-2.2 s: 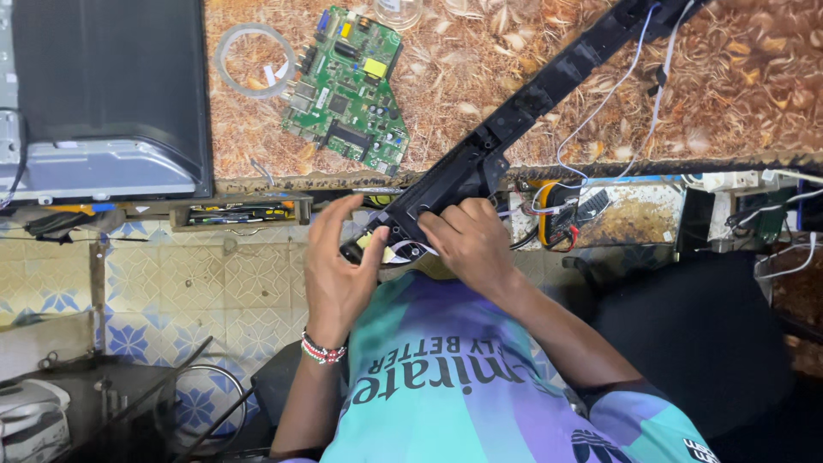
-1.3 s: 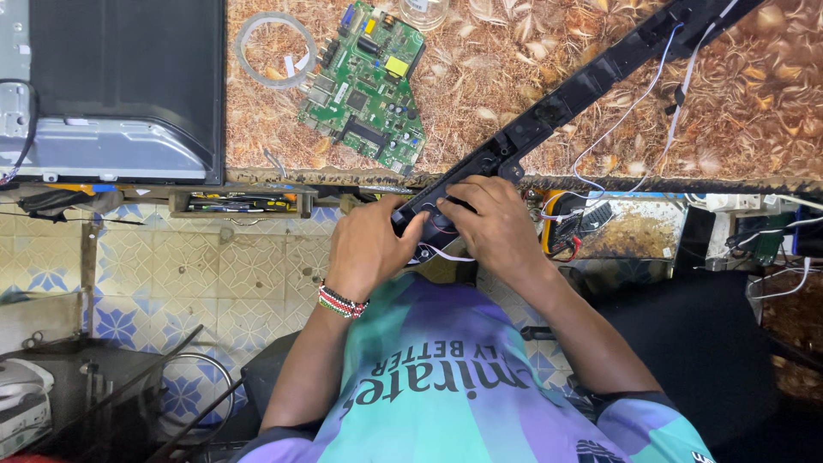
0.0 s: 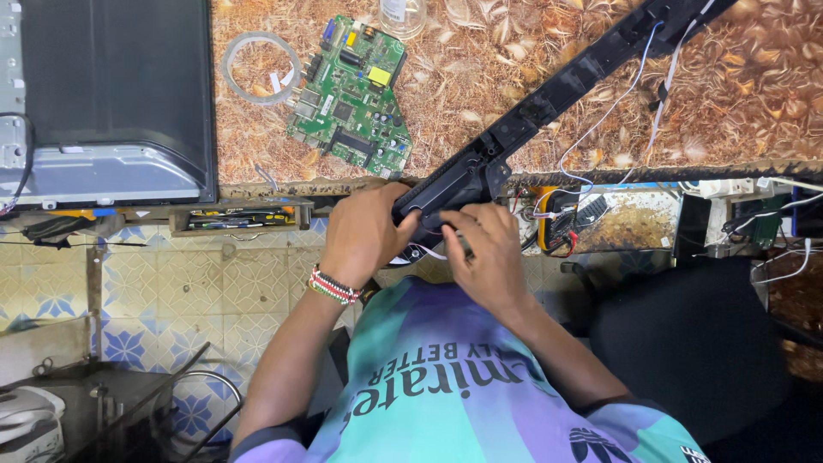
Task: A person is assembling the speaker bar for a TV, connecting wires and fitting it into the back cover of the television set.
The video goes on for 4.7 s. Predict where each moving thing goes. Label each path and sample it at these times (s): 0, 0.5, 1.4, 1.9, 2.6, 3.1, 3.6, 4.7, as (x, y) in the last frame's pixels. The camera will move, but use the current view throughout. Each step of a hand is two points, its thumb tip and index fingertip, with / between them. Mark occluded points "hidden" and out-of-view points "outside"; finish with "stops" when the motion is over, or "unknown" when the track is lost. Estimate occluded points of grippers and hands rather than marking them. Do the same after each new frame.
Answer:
long black TV speaker bar with wires: (540, 105) (544, 106) (551, 111) (530, 123) (538, 113) (561, 96) (591, 98) outside
small black strip of tape: (463, 244) (482, 242) (482, 235) hidden hidden (793, 102) outside hidden
left hand: (418, 226)/(410, 210) (429, 193)/(438, 166) (440, 183)/(467, 168) (447, 202)/(466, 166) (507, 140)/(488, 137) (558, 112)/(536, 112) (576, 111)/(551, 137) outside
right hand: (447, 236)/(443, 223) (463, 234)/(465, 214) (463, 227)/(464, 213) (496, 213)/(497, 199) (591, 112)/(590, 113) (775, 139)/(820, 96) (732, 158)/(722, 119) outside/(106, 436)

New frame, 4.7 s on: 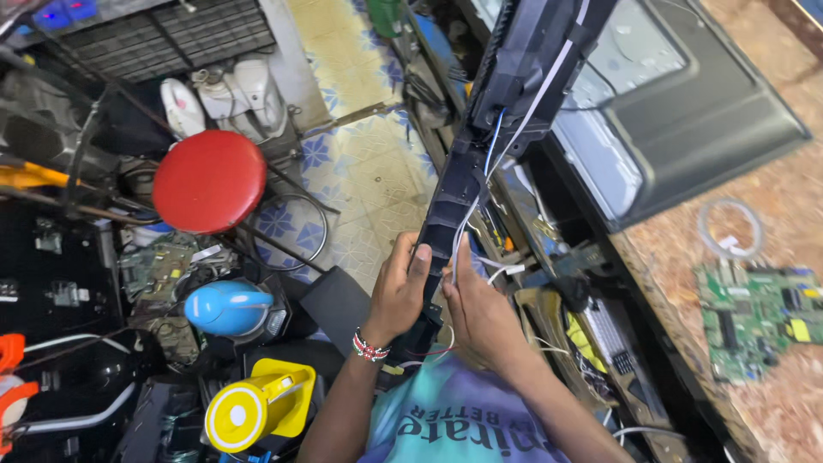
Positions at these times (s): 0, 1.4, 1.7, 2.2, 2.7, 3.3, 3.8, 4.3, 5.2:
long black TV speaker bar with wires: (444, 225) outside outside outside outside outside outside outside outside
black sleeved TV panel cable: (605, 100) (605, 100) (605, 100) (605, 100) (605, 100) (607, 93) (652, 59) (606, 1) outside
left hand: (427, 254)/(435, 253) outside outside outside outside outside outside outside outside
right hand: (449, 293)/(462, 245) (440, 68)/(437, 64) (453, 10)/(449, 20) outside outside (611, 110)/(629, 114) (655, 87)/(658, 88) outside outside

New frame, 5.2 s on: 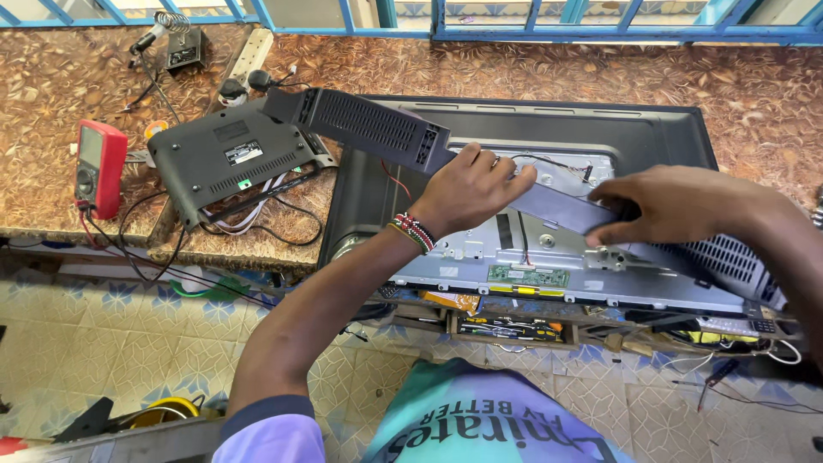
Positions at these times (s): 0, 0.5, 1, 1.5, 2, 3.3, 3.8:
long black TV speaker bar with wires: (534, 201) (527, 183) (545, 161) (564, 140) (582, 79) (527, 278) (523, 261)
left hand: (512, 181)/(526, 177) (483, 196)/(466, 135) (442, 158)/(358, 93) (411, 84)/(427, 86) (500, 64)/(522, 69) (494, 320)/(495, 303) (503, 305)/(523, 327)
right hand: (586, 248)/(596, 208) (588, 257)/(603, 251) (611, 253)/(599, 235) (620, 240)/(627, 229) (626, 170)/(640, 132) (598, 323)/(588, 271) (599, 316)/(591, 258)

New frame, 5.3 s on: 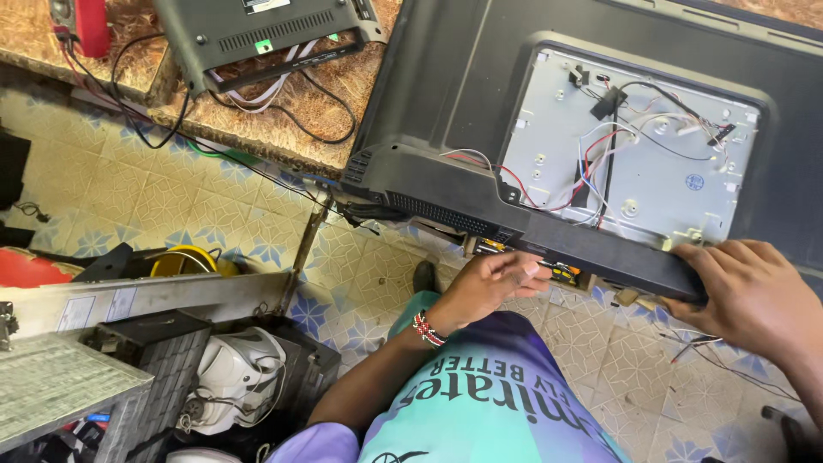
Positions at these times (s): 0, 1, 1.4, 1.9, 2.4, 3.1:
long black TV speaker bar with wires: (585, 251) (639, 274) (631, 269) (622, 263) (611, 257) (589, 250)
right hand: (667, 312)/(682, 255) (615, 267)/(632, 230) unknown

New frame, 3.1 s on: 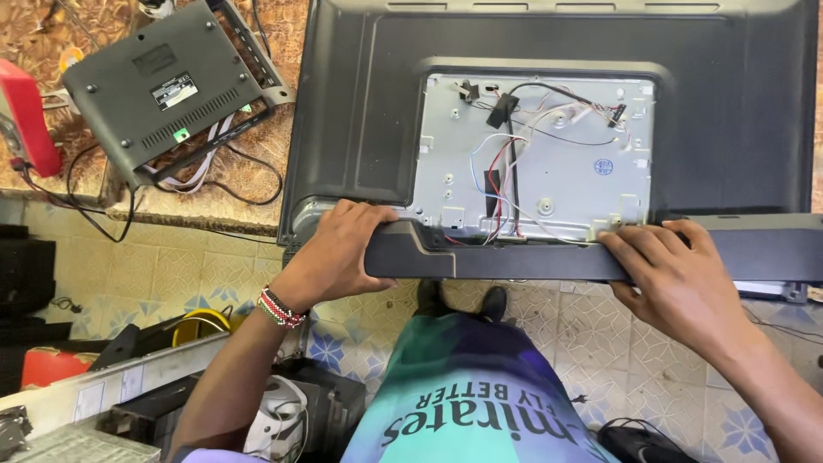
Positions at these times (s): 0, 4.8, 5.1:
long black TV speaker bar with wires: (527, 262) (514, 248) (512, 247)
right hand: (617, 289)/(606, 241) (782, 306)/(819, 254) (776, 306)/(812, 254)

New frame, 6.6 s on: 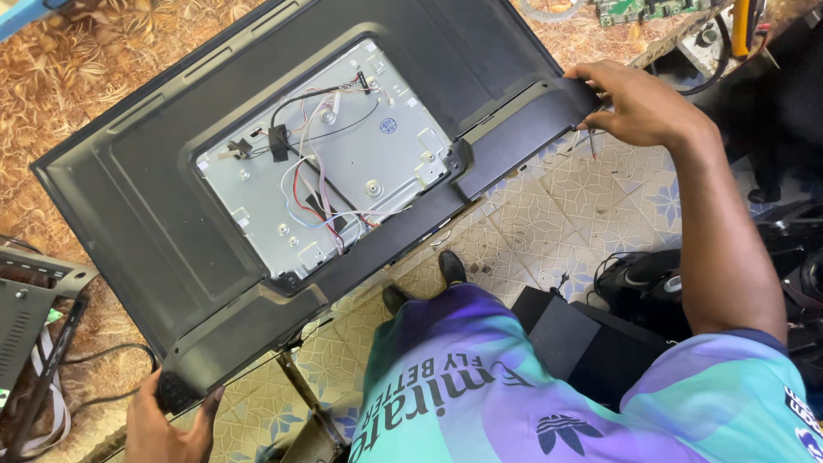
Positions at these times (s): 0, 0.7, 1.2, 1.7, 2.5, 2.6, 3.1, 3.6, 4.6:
left hand: (222, 396)/(163, 379) (235, 387)/(160, 379) (227, 396)/(148, 383) (274, 365)/(195, 344) (274, 338)/(212, 327) (278, 341)/(212, 326) (377, 295)/(390, 277) (346, 285)/(387, 281) (193, 399)/(246, 362)
right hand: (585, 136)/(568, 86) (565, 149)/(559, 82) (562, 148)/(566, 70) (510, 195)/(492, 115) (511, 188)/(491, 126) (505, 191)/(487, 124) (437, 235)/(416, 258) (422, 234)/(417, 259) (565, 121)/(545, 162)

